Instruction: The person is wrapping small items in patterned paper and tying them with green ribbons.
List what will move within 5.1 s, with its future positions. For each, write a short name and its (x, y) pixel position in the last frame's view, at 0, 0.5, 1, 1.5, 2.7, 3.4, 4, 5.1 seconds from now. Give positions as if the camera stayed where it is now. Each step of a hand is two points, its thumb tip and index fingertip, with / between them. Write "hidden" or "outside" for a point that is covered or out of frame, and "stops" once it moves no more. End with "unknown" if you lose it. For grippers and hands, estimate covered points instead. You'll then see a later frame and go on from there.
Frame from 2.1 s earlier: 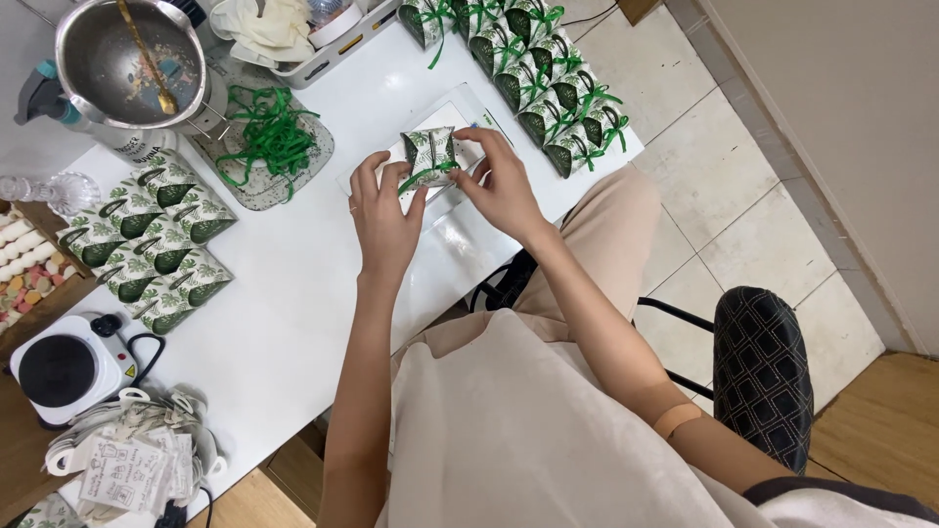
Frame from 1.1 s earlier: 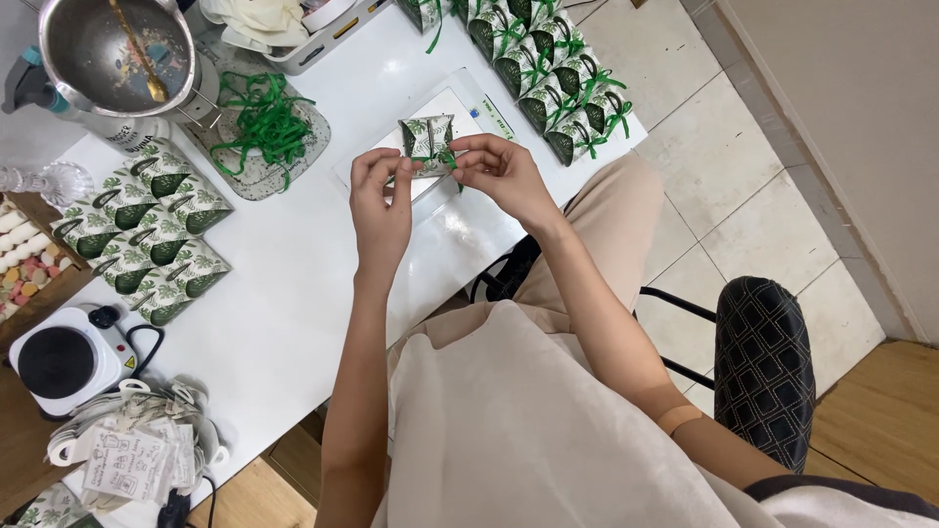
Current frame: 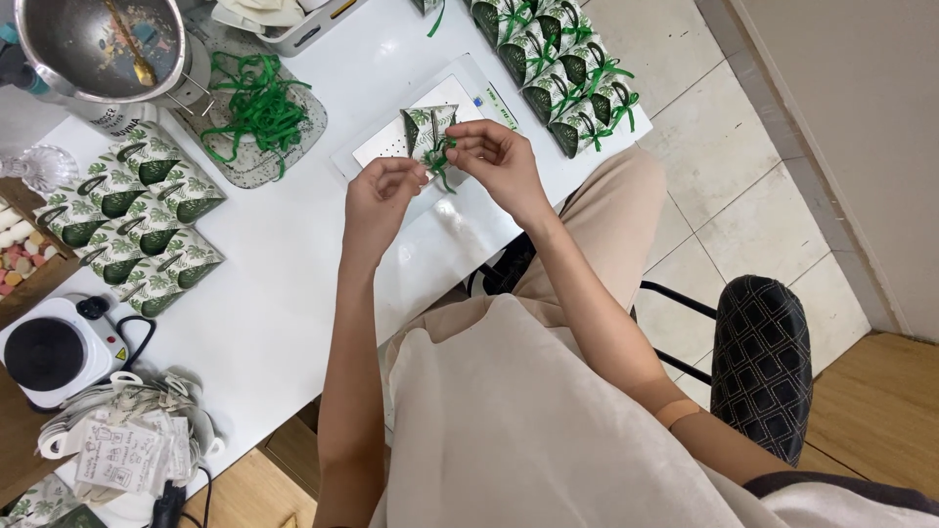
leaf-patterned pillow box: (430, 133) (429, 130) (426, 131) (419, 143) (424, 144) (412, 143) stops
left hand: (420, 170)/(419, 168) (431, 168)/(418, 170) (425, 173)/(413, 169) (427, 180)/(410, 177) (432, 161)/(432, 159) (430, 164)/(431, 151) (432, 169)/(432, 151) (437, 185)/(439, 171)
right hand: (454, 156)/(448, 135) (459, 155)/(450, 136) (451, 165)/(448, 139) (453, 169)/(446, 141) (452, 153)/(444, 142) (450, 146)/(446, 135) (446, 155)/(441, 146) (443, 154)/(449, 155)

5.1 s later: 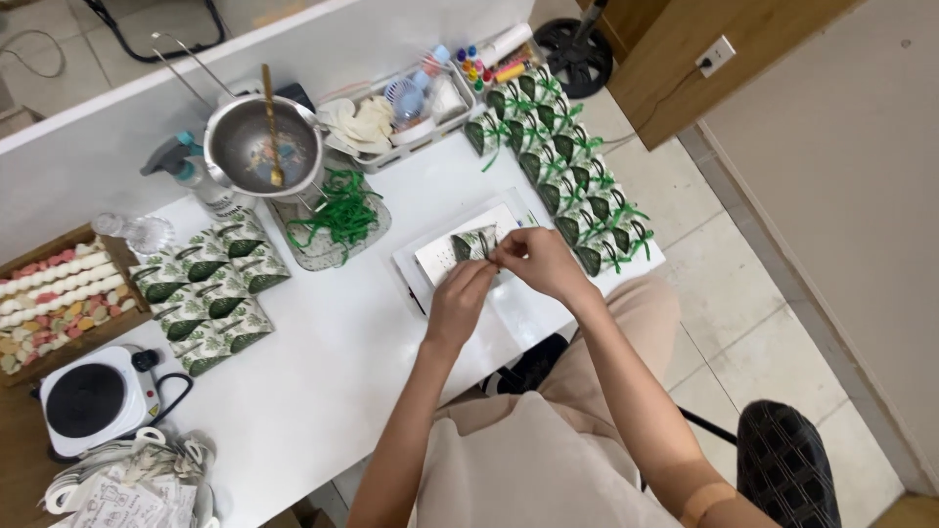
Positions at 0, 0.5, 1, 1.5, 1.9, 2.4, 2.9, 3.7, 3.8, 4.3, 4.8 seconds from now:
green ribbon: (491, 260) (502, 251) (503, 253) (493, 253) (488, 254) (470, 252) (462, 248) (460, 242) (476, 253) stops
left hand: (489, 281)/(493, 269) (491, 260)/(486, 258) (487, 267)/(486, 259) (478, 269)/(472, 261) (464, 267)/(464, 253) (457, 263)/(454, 255) (462, 269)/(459, 263) (482, 279)/(458, 263) (489, 283)/(444, 253) (486, 288)/(436, 224) (474, 280)/(434, 231)
right hand: (496, 257)/(499, 258) (496, 245)/(502, 253) (498, 262)/(500, 268) (487, 268)/(468, 249) (478, 269)/(467, 251) (473, 253)/(464, 247) (467, 242)/(466, 240) (462, 227)/(461, 221) (468, 225)/(466, 211) (485, 291)/(498, 226) (502, 260)/(499, 227)

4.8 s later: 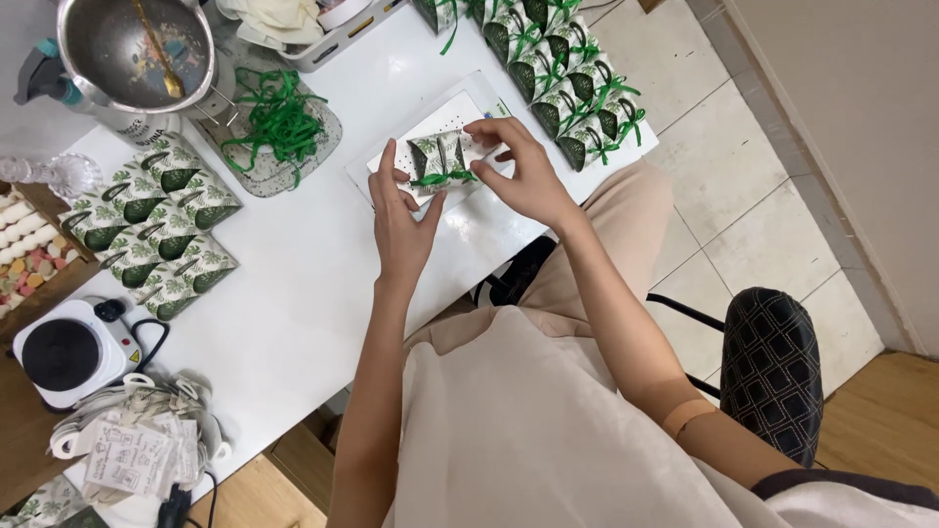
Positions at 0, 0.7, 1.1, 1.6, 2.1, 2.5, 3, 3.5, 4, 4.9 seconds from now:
leaf-patterned pillow box: (440, 160) (442, 160) (455, 156) (464, 163) (457, 159) (444, 154) stops
green ribbon: (445, 177) (459, 171) (488, 166) (506, 175) (506, 165) (486, 166) (456, 168) (461, 159) (465, 165) (465, 168)
left hand: (444, 199)/(389, 143) (464, 178)/(434, 119) (470, 180)/(456, 135) (474, 187)/(462, 156) (471, 181)/(469, 169) (456, 170)/(450, 164) (451, 174)/(431, 132) (443, 171)/(422, 119) (439, 169)/(439, 129) (441, 170)/(440, 131)
right hand: (472, 174)/(466, 132) (469, 155)/(467, 152) (476, 156)/(473, 138) (474, 175)/(470, 153) (472, 155)/(468, 151) (466, 172)/(468, 170) (457, 187)/(453, 188) (441, 208)/(439, 199) (434, 193)/(432, 194) (443, 196)/(446, 196)

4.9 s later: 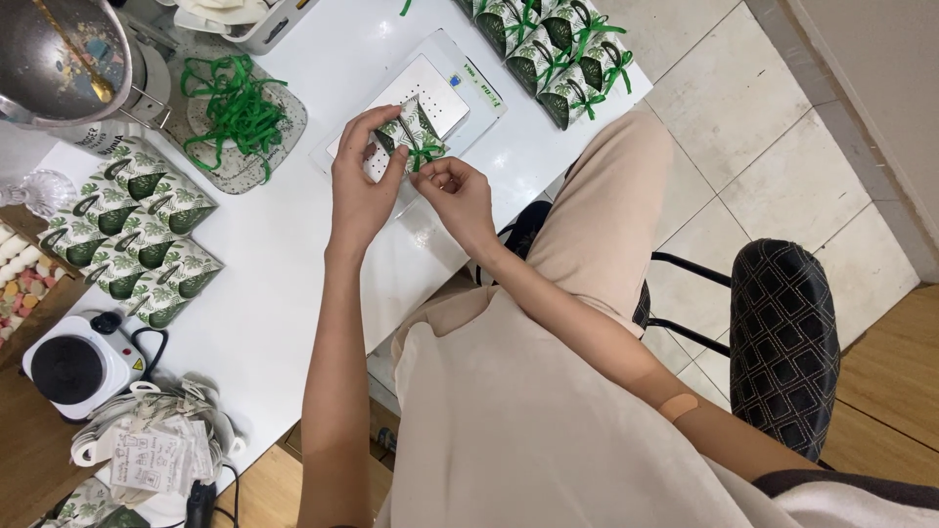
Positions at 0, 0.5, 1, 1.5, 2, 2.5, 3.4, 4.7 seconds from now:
leaf-patterned pillow box: (406, 135) (406, 137) (402, 140) (405, 142) (409, 126) outside (436, 9) outside
green ribbon: (421, 154) (423, 151) (422, 151) (421, 156) (424, 141) (403, 2) (450, 20) outside
left hand: (405, 154)/(398, 111) (425, 159)/(399, 115) (423, 155)/(397, 117) (436, 172)/(386, 103) (421, 168)/(380, 101) (413, 57)/outside (452, 57)/(407, 24) (322, 236)/(307, 226)
right hand: (417, 179)/(421, 178) (439, 166)/(453, 137) (440, 144)/(440, 134) (445, 137)/(443, 120) (484, 139)/(481, 128) (520, 147)/(516, 140) (518, 149)/(512, 143) outside/(475, 6)

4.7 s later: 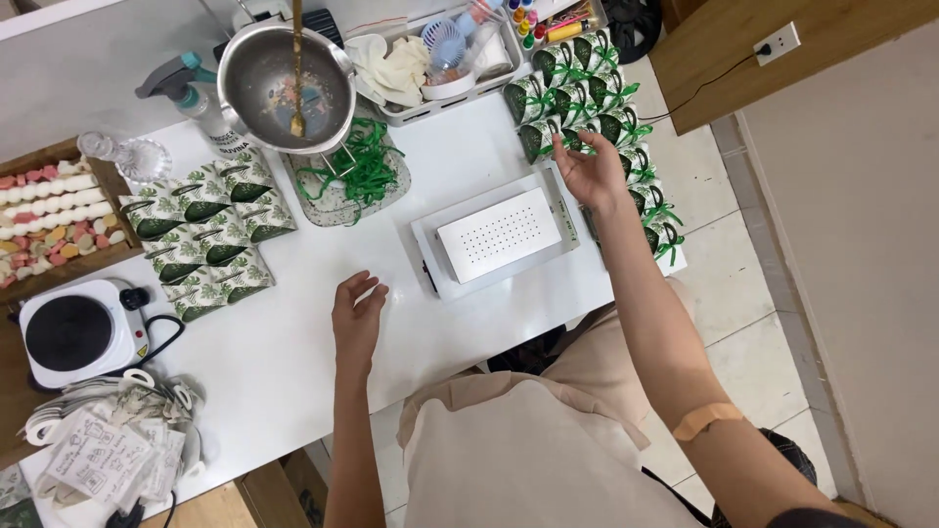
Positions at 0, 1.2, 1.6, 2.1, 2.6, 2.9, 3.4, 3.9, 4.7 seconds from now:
green ribbon: hidden hidden hidden hidden hidden hidden (347, 199) (304, 202) (450, 276)
left hand: (384, 288)/(369, 274) (642, 423)/(652, 405) (675, 466)/(721, 440) (681, 482)/(740, 458) (651, 485)/(704, 428) (444, 269)/(432, 252) (361, 212)/(352, 209) (305, 202)/(299, 205) (425, 283)/(418, 285)
right hand: (582, 134)/(561, 151) (579, 118)/(567, 125) (576, 118)/(567, 128) (569, 120)/(561, 129) (585, 118)/(575, 127) (591, 141)/(582, 146) (595, 195)/(586, 191) (544, 192)/(536, 185) (451, 278)/(447, 274)

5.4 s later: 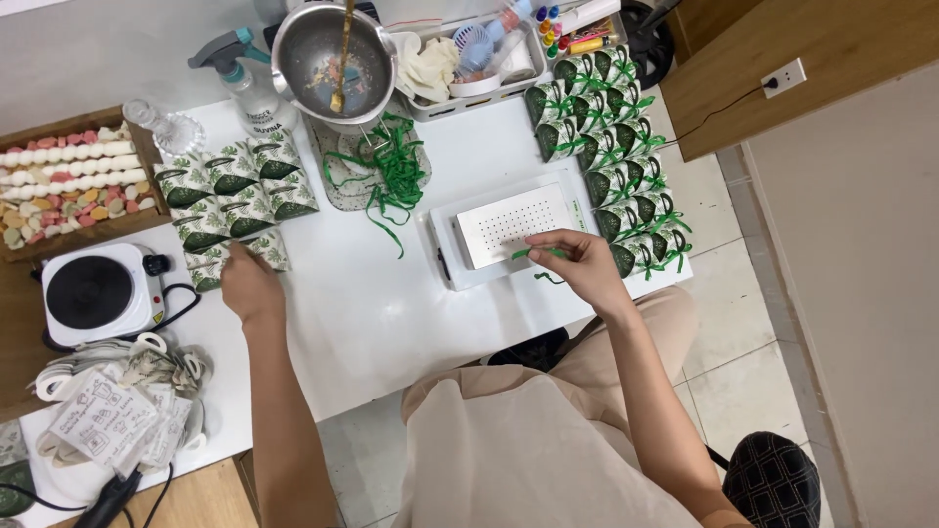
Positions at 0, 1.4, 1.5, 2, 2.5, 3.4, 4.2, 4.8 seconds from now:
green ribbon: (538, 257) (544, 211) (531, 210) (510, 212) (503, 216) (528, 186) (540, 201) (551, 215)
leaf-patterned pillow box: (266, 251) (515, 211) (514, 214) (510, 214) (508, 215) (530, 209) (545, 215) (546, 211)
left hand: (259, 260)/(248, 256) (500, 234)/(497, 187) (502, 234)/(498, 194) (492, 216)/(482, 217) (456, 209)/(458, 222) (541, 191)/(539, 175) (547, 208)/(554, 194) (545, 222)/(550, 210)
right hand: (534, 257)/(528, 244) (528, 205)/(527, 202) (521, 206)/(521, 203) (526, 214)/(522, 207) (559, 241)/(559, 225) (558, 182)/(570, 160) (558, 181)/(547, 184) (551, 198)/(548, 200)

